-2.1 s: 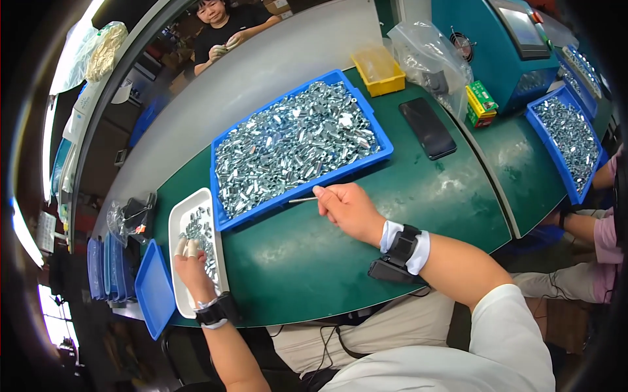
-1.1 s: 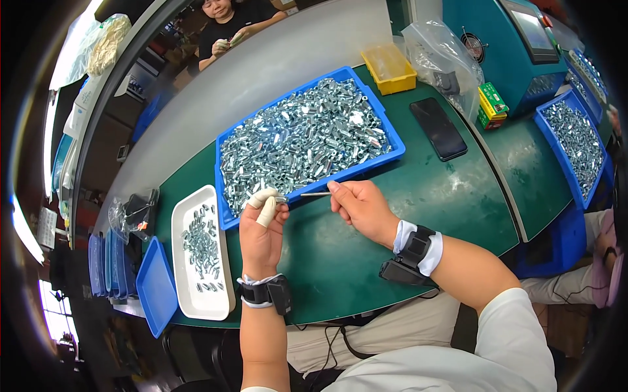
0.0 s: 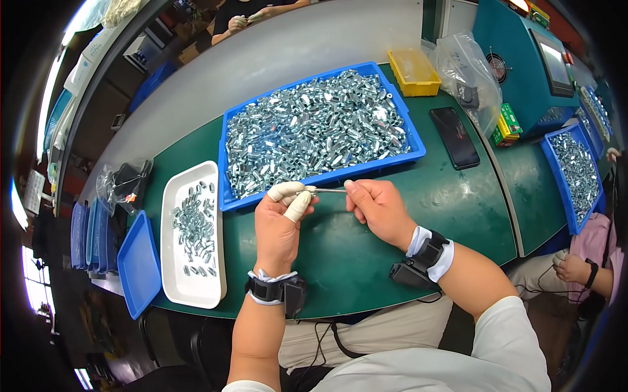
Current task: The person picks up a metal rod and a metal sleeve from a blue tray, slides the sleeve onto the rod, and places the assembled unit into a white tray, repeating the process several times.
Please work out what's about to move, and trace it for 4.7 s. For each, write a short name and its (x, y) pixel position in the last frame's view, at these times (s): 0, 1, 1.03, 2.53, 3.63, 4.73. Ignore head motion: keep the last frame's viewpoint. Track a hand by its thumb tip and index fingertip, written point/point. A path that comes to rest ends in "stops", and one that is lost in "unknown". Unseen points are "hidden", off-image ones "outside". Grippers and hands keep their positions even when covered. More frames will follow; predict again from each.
thin metal rod: (332, 190) hidden hidden (330, 187) (320, 189) (317, 197)
left hand: (304, 195)/(301, 185) (324, 201)/(319, 208) (324, 200)/(320, 206) (275, 172)/(272, 163) (279, 190)/(283, 177) (308, 191)/(313, 197)
right hand: (349, 185)/(352, 210) (332, 191)/(341, 222) (332, 190)/(341, 221) (345, 183)/(346, 210) (330, 185)/(331, 206) (325, 191)/(330, 217)

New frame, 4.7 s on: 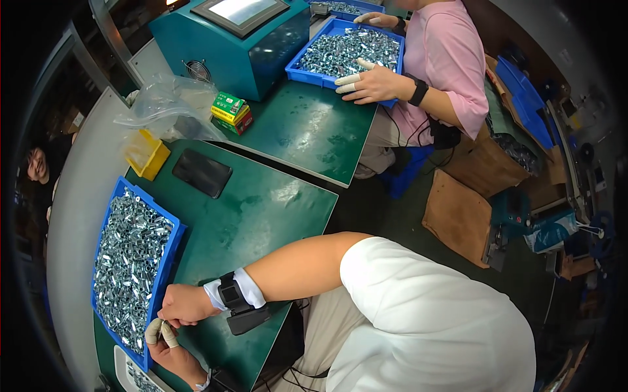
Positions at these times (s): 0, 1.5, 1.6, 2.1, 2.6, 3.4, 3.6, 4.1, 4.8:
thin metal rod: (160, 324) hidden hidden hidden (149, 292) (174, 316) (182, 323) outside outside
left hand: (154, 326)/(162, 325) (134, 378)/(136, 371) (127, 366)/(127, 358) (140, 292)/(130, 292) (128, 304)/(125, 300) (143, 363)/(151, 360) (173, 377)/(179, 374) outside (190, 389)/(189, 383)
right hand: (160, 316)/(180, 327) (157, 278)/(171, 288) (153, 279)/(168, 291) (160, 284)/(170, 297) (151, 284)/(168, 301) (163, 301)/(180, 315) (178, 312)/(198, 324) outside/(330, 390) (285, 391)/(301, 382)

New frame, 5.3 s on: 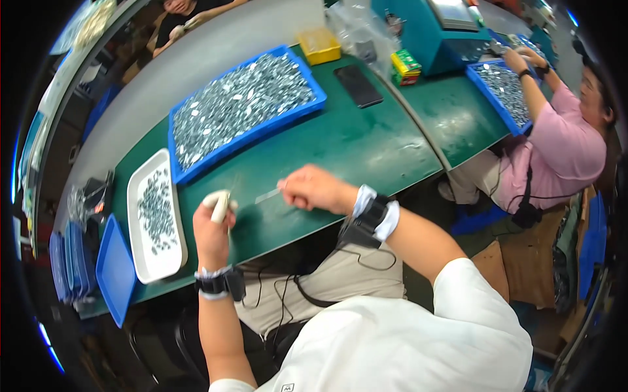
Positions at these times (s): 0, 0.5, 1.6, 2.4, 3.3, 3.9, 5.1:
thin metal rod: (269, 195) hidden (237, 141) (241, 142) (250, 145) hidden (249, 140)
small metal sleeve: hidden hidden (216, 150) (222, 151) (236, 150) hidden (149, 200)
left hand: (222, 198)/(227, 194) (190, 147)/(199, 146) (207, 147)/(212, 139) (215, 152)/(219, 144) (232, 150)/(234, 145) (240, 155)/(239, 158) (159, 187)/(154, 187)
right hand: (279, 184)/(292, 203) (265, 113)/(267, 127) (247, 133)/(255, 153) (251, 137)/(260, 157) (261, 136)/(270, 154) (250, 150)/(261, 164) (261, 132)/(267, 152)

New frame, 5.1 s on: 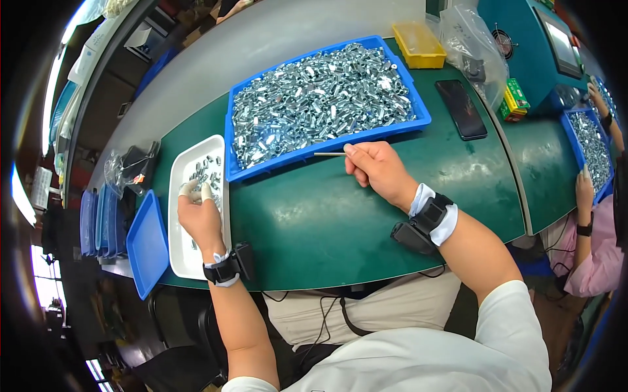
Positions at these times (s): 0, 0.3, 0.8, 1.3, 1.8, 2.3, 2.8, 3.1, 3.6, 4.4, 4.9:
thin metal rod: (332, 154) (333, 153) (325, 150) (322, 168) (322, 165) (323, 162) (323, 158) (334, 148) (339, 147) (342, 155) (343, 167)
small metal sleeve: hidden hidden (279, 139) (307, 170) hidden hidden hidden hidden hidden hidden hidden
small metal sleeve: hidden hidden hidden hidden hidden hidden hidden hidden hidden (318, 156) (328, 169)
left hand: (209, 183)/(204, 181) (270, 152)/(262, 142) (276, 135)/(278, 128) (306, 168)/(309, 161) (316, 169)/(317, 177) (322, 172)/(321, 177) (278, 161)/(282, 167) (197, 188)/(197, 182) (303, 133)/(301, 122) (319, 161)/(322, 151) (326, 168)/(331, 162)
right hand: (349, 147)/(351, 173) (349, 147)/(352, 172) (338, 147)/(341, 174) (333, 163)/(340, 183) (331, 175)/(339, 189) (330, 168)/(341, 195) (338, 156)/(344, 178) (349, 143)/(351, 168) (354, 143)/(355, 167) (359, 149)/(365, 173) (353, 160)/(362, 180)

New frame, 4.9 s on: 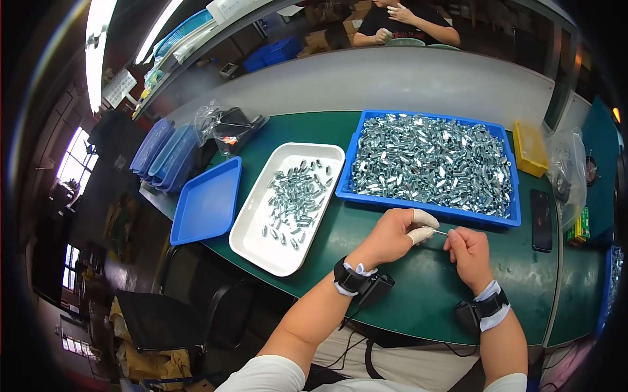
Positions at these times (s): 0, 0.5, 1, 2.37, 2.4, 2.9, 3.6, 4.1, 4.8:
thin metal rod: (442, 233) (444, 234) (445, 237) (459, 210) (458, 212) (456, 215) (446, 229) (443, 231) (437, 231)
small metal sleeve: hidden hidden hidden (422, 159) (422, 159) (428, 198) (431, 221) hidden hidden
left hand: (429, 228)/(435, 225) (436, 228)/(432, 232) (443, 235)/(441, 234) (430, 162)/(425, 150) (427, 165)/(423, 155) (427, 204)/(427, 200) (437, 223)/(432, 218) (439, 228)/(435, 229) (436, 236)/(429, 231)
right hand: (452, 232)/(450, 250) (453, 233)/(449, 252) (452, 230)/(448, 255) (474, 210)/(463, 230) (473, 212)/(462, 232) (471, 217)/(459, 237) (457, 229)/(450, 246) (452, 231)/(446, 246) (444, 225)/(438, 252)

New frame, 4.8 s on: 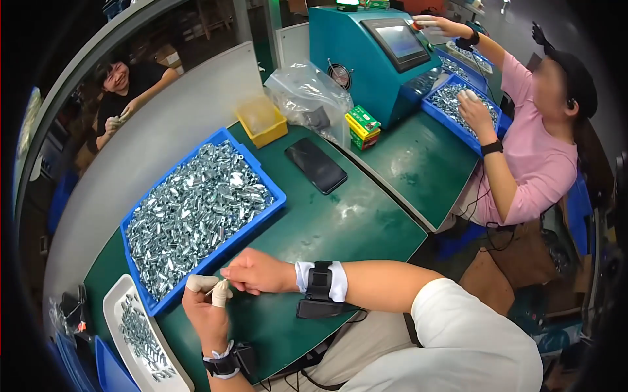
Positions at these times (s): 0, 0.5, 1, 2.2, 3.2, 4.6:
thin metal rod: (222, 278) (217, 279) (210, 266) (207, 269) (225, 268) (222, 275)
left hand: (226, 282)/(218, 284) (210, 279)/(213, 283) (136, 335)/(131, 332) (167, 249)/(164, 246) (203, 279)/(201, 273) (217, 279)/(217, 280)
right hand: (221, 270)/(241, 289) (220, 270)/(238, 284) (220, 256)/(234, 272) (215, 258)/(228, 275) (232, 260)/(241, 274) (223, 271)/(242, 288)

